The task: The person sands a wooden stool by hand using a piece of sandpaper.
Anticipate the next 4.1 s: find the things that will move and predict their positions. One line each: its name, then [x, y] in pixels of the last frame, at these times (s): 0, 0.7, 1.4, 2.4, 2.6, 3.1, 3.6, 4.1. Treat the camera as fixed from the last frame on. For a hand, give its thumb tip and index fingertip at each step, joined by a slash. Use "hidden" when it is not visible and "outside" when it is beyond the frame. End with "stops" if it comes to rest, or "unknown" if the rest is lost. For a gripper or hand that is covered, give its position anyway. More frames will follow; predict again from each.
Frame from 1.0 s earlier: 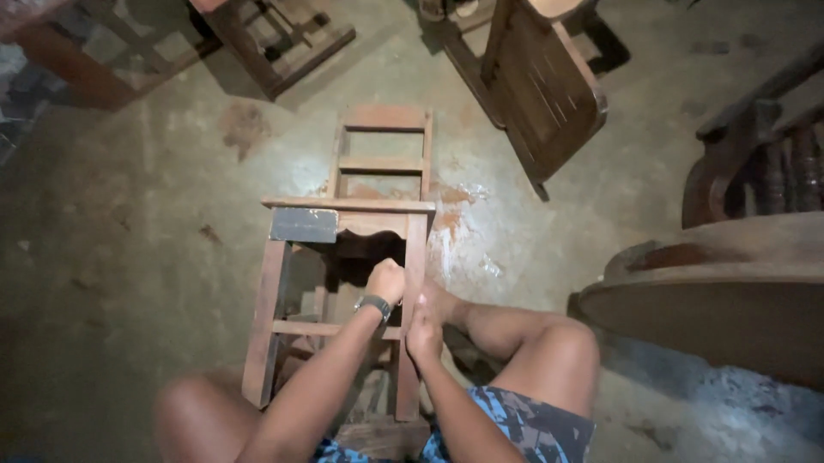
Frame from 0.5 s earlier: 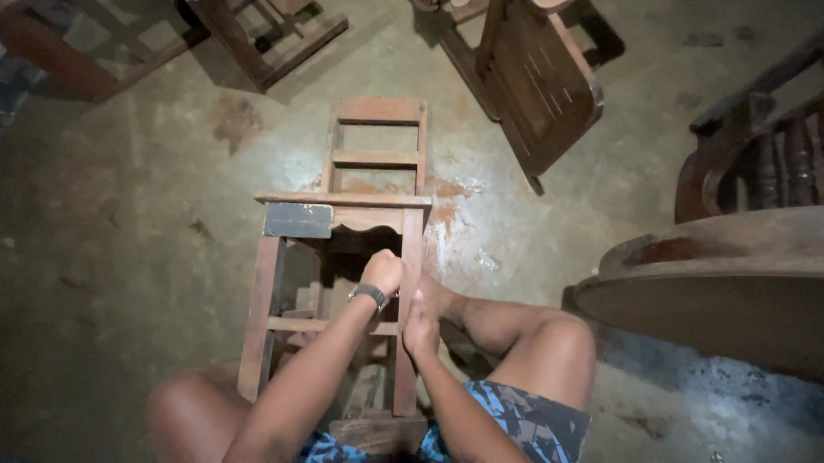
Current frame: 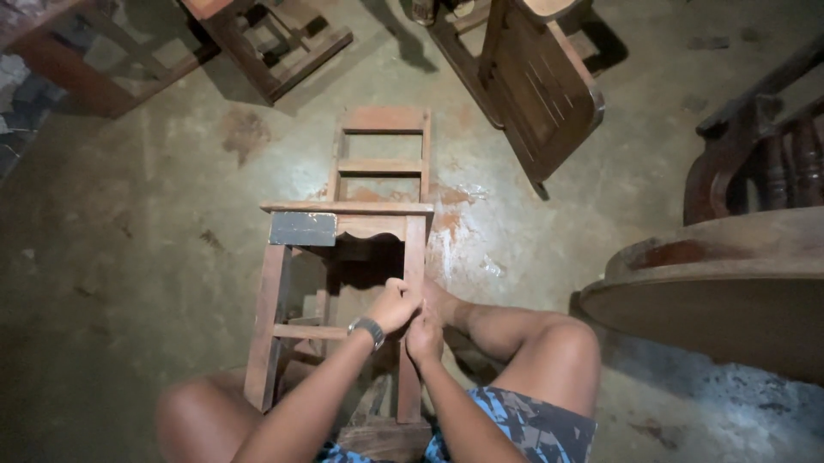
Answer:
small dark piece of sandpaper: hidden [398, 263] hidden hidden [394, 287] [392, 285] [394, 260] [401, 259]
left hand: [428, 302]/[411, 293] [411, 269]/[402, 258] [412, 295]/[407, 292] unknown

